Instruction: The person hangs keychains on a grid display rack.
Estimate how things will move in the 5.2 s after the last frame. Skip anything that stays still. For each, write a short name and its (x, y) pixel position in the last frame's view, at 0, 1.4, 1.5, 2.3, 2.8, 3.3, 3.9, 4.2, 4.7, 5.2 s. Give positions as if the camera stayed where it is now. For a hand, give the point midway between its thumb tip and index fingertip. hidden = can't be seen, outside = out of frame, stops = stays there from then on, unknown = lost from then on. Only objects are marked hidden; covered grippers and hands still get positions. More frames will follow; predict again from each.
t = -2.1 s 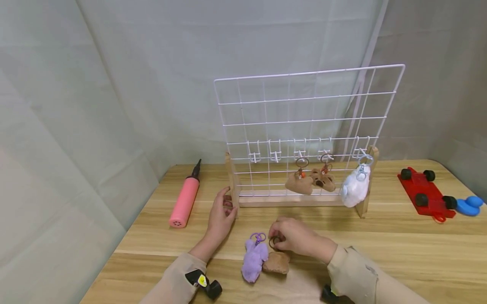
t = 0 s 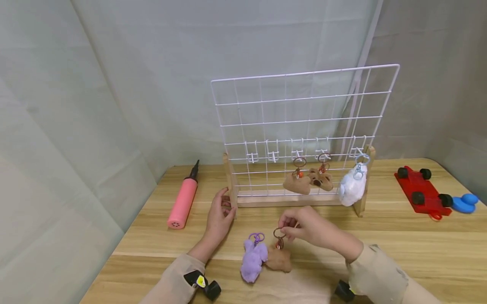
brown plush keychain: (279, 258) (271, 202) (270, 199) (272, 182) stops
right hand: (273, 232) (270, 182) (270, 176) (269, 160) (270, 159) (269, 159) (271, 161) (268, 171) (258, 193) (251, 211)

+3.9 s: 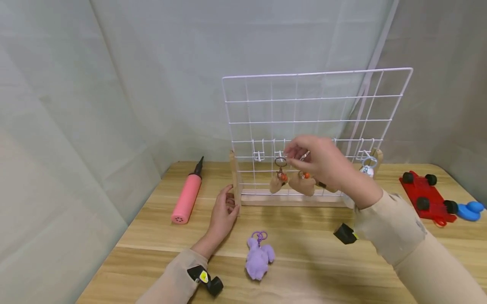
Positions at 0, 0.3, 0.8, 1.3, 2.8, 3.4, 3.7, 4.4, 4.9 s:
right hand: (279, 160) (276, 170) (265, 191) (257, 209) (247, 238) (247, 238) (246, 237) (248, 237) (250, 232)

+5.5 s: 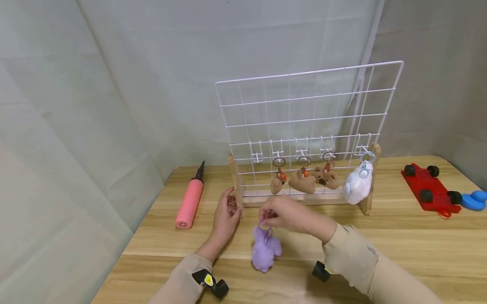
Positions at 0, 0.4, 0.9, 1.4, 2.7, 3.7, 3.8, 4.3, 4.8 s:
purple plush bunny keychain: (265, 249) (268, 229) (268, 217) (265, 193) (261, 183) stops
right hand: (254, 226) (256, 216) (256, 199) (254, 174) (250, 160) (249, 157) (249, 156) (258, 154) (277, 157)

